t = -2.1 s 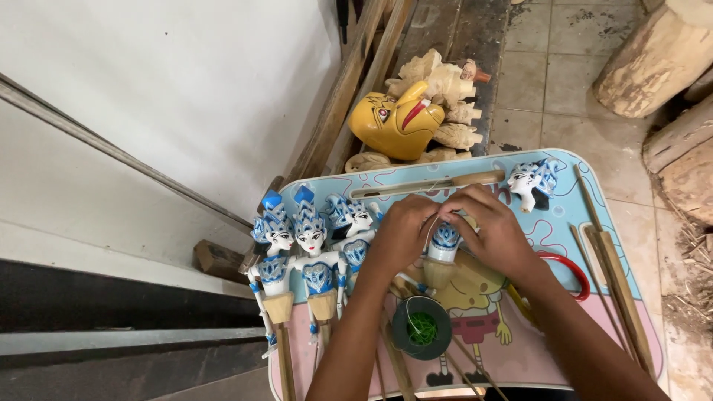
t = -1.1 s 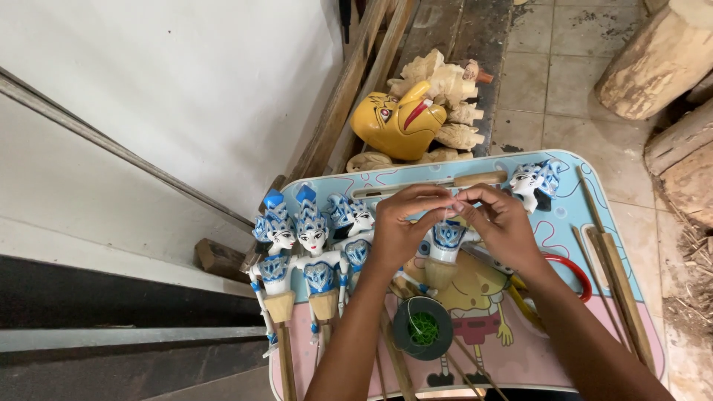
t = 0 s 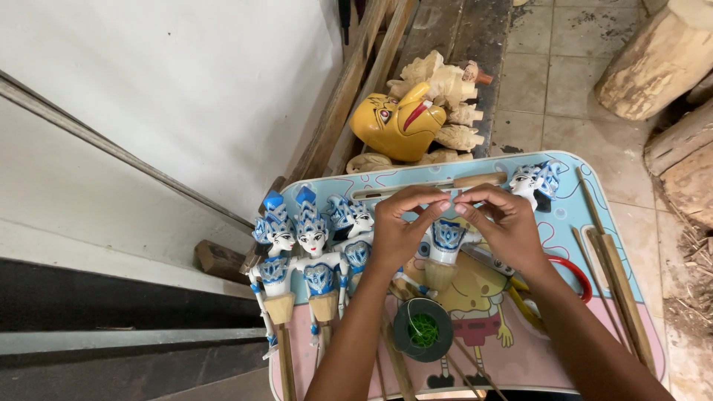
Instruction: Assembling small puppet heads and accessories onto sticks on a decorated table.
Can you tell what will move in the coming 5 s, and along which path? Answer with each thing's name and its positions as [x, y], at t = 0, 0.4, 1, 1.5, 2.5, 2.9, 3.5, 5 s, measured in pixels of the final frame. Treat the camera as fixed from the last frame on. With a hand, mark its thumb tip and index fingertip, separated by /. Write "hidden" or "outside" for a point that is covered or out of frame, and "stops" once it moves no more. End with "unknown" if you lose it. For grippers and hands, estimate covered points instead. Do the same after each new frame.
headless blue and white puppet torso: [446, 242] [446, 242] [446, 242] [445, 241] [444, 207] [443, 210] [448, 217] [448, 215]
left hand: [446, 200]/[449, 189] [451, 204]/[453, 191] [446, 204]/[448, 193] [438, 202]/[440, 194] [447, 224]/[439, 198] [434, 224]/[431, 196] [444, 234]/[440, 201] [445, 231]/[436, 208]
right hand: [459, 204]/[456, 199] [455, 211]/[451, 204] [459, 205]/[456, 195] [451, 227]/[448, 221] [453, 219]/[450, 218] [479, 195]/[476, 198] [446, 245]/[452, 201] [485, 219]/[476, 207]

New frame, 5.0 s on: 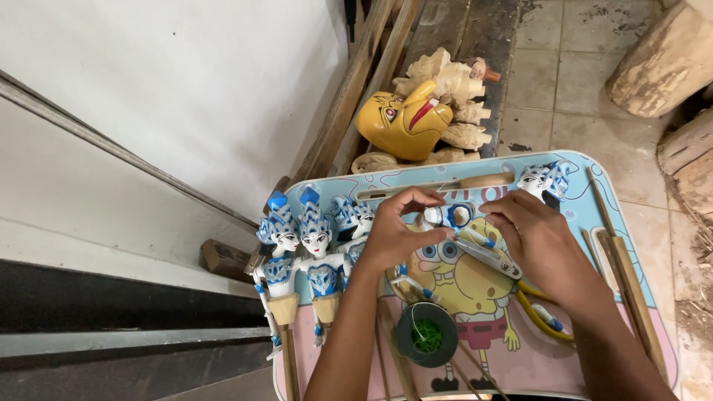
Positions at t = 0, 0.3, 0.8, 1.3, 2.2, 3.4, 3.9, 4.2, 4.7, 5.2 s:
headless blue and white puppet torso: [453, 216] [439, 204] [419, 198] [420, 204] [423, 206] [437, 209] [429, 194] stops
short piece of white string: hidden hidden hidden hidden hidden [458, 198] [452, 217] stops
left hand: [450, 232]/[441, 208] [440, 222]/[427, 194] [427, 207]/[417, 159] [437, 203]/[442, 194] [438, 195]/[442, 194] [429, 203]/[453, 190] [433, 201]/[429, 177] [442, 202]/[427, 175] stops
right hand: [491, 220]/[482, 208] [489, 207]/[481, 201] [468, 222]/[457, 217] [487, 201]/[465, 203] [464, 223]/[456, 207] [462, 204]/[457, 204] [460, 212]/[458, 214] stops

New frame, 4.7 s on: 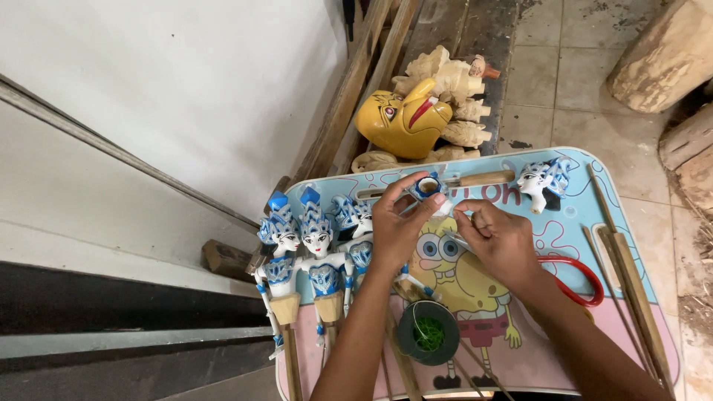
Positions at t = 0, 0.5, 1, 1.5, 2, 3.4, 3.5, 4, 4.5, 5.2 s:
headless blue and white puppet torso: [430, 193] [429, 192] [430, 192] [430, 193] [431, 193] [428, 199] [433, 199] [434, 200] [427, 200] [440, 206]
left hand: [443, 200]/[427, 175] [444, 200]/[426, 176] [444, 201]/[426, 176] [444, 200]/[426, 174] [445, 201]/[426, 176] [437, 202]/[435, 181] [442, 204]/[439, 184] [448, 200]/[439, 177] [443, 196]/[425, 187] [444, 216]/[452, 181]
right hand: [460, 215]/[459, 211] [460, 215]/[458, 211] [465, 214]/[460, 210] [465, 214]/[459, 210] [464, 213]/[459, 209] [471, 208]/[463, 209] [472, 207]/[464, 207] [467, 209]/[459, 206] [466, 212]/[458, 206] [462, 204]/[460, 201]

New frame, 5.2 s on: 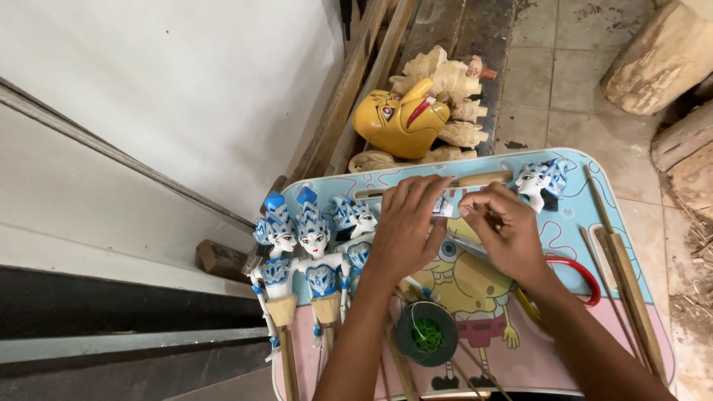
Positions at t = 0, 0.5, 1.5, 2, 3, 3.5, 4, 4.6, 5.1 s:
headless blue and white puppet torso: [439, 207] [436, 207] [440, 210] [440, 216] [446, 234] [446, 232] [437, 231] [434, 235] [427, 217]
left hand: [442, 217]/[451, 182] [437, 219]/[438, 192] [442, 220]/[443, 194] [457, 215]/[455, 204] [455, 222]/[464, 220] [453, 218]/[457, 214] [455, 233]/[440, 222] [460, 260]/[439, 222] [435, 231]/[431, 209]
right hand: [461, 205]/[459, 202] [457, 206]/[450, 205] [460, 210]/[457, 210] [470, 209]/[459, 216] [469, 219]/[460, 221] [461, 218]/[453, 214] [457, 223]/[453, 225] [462, 212]/[458, 215] [471, 207]/[465, 212]

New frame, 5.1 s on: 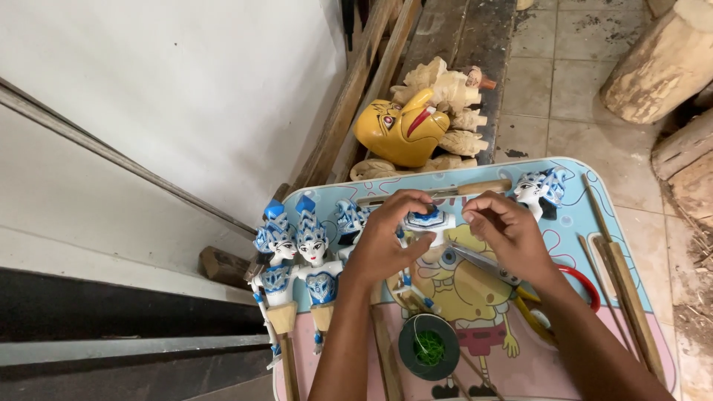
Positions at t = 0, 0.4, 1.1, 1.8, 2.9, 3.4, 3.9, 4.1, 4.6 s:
right hand: [470, 214]/[464, 219] [459, 221]/[456, 225] stops

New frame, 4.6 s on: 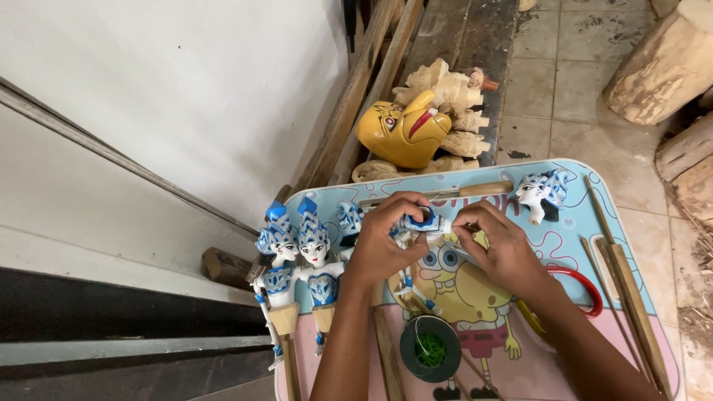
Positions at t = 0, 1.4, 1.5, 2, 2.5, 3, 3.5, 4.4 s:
left hand: [423, 235]/[421, 224] [424, 233]/[424, 222] [425, 233]/[423, 222] [428, 232]/[423, 220] [428, 231]/[423, 219] [429, 234]/[428, 215] [429, 237]/[432, 216] [434, 237]/[435, 217]
right hand: [457, 227]/[454, 224] [461, 223]/[456, 219] [460, 224]/[455, 218] [463, 225]/[458, 219] [462, 226]/[454, 222] [468, 226]/[460, 220] [473, 225]/[464, 218] [470, 240]/[461, 210]

